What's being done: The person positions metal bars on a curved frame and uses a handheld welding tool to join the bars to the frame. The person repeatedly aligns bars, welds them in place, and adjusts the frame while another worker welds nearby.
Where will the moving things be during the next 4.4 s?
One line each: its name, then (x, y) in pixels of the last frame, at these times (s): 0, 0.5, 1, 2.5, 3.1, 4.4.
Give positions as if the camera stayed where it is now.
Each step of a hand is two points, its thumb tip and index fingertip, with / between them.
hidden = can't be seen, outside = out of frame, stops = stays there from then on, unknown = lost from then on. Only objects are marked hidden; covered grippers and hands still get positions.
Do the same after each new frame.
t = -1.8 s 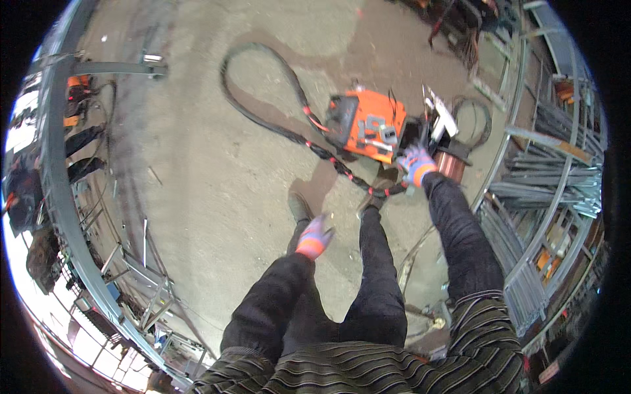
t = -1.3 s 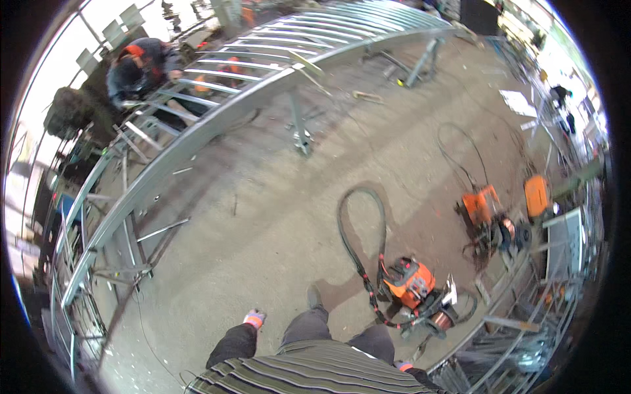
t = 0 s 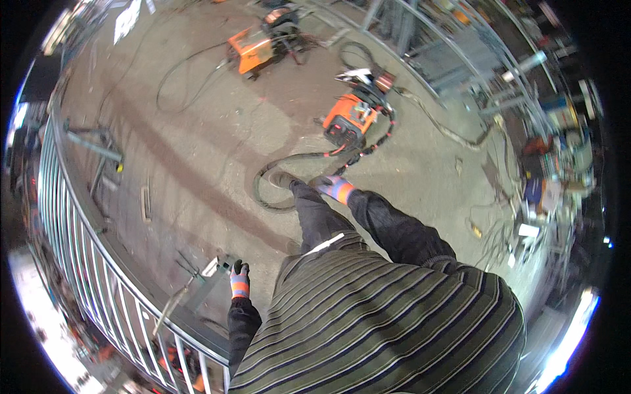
left hand: (245, 264)/(240, 258) (274, 255)/(271, 255) (361, 189)/(358, 183) (493, 144)/(490, 143) (507, 151)/(503, 151) (541, 176)/(537, 177)
right hand: (315, 188)/(317, 183) (392, 281)/(391, 286) (394, 282)/(389, 284) (519, 194)/(517, 197) (549, 172)/(551, 173) (547, 164)/(549, 159)

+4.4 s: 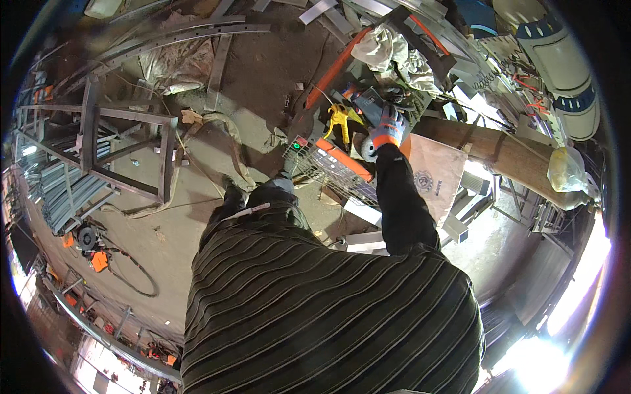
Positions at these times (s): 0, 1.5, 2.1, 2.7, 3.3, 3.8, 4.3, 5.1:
left hand: (248, 235)/(247, 233) (161, 287)/(161, 280) (146, 325)/(147, 321) (150, 344)/(151, 344) (166, 359)/(170, 357) (171, 366)/(171, 364) (164, 366)/(164, 364) (164, 376)/(164, 375)
right hand: (371, 128)/(387, 104) (161, 287)/(152, 280) (146, 320)/(144, 315) (144, 338)/(147, 338) (148, 351)/(149, 354) (169, 376)/(172, 373) (167, 375)/(168, 378) (150, 370)/(153, 370)

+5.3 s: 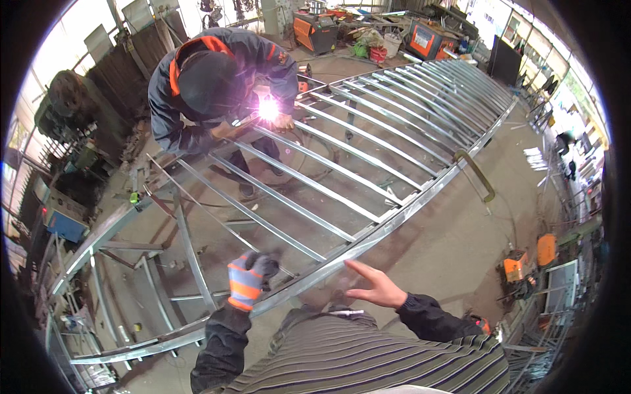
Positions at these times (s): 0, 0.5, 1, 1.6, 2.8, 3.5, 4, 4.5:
purple, orange and black work glove: (264, 266) (330, 239) (400, 202) (302, 234) (299, 226) (299, 271) hidden hidden
left hand: (266, 258)/(268, 257) (330, 255)/(335, 236) (281, 252)/(298, 234) (285, 302)/(290, 286) (296, 278)/(281, 277) outside outside outside
right hand: (347, 294)/(346, 261) (330, 236)/(337, 229) (387, 185)/(391, 196) (299, 232)/(313, 232) (302, 223)/(302, 213) (314, 270)/(300, 258) (263, 321)/(253, 310) outside

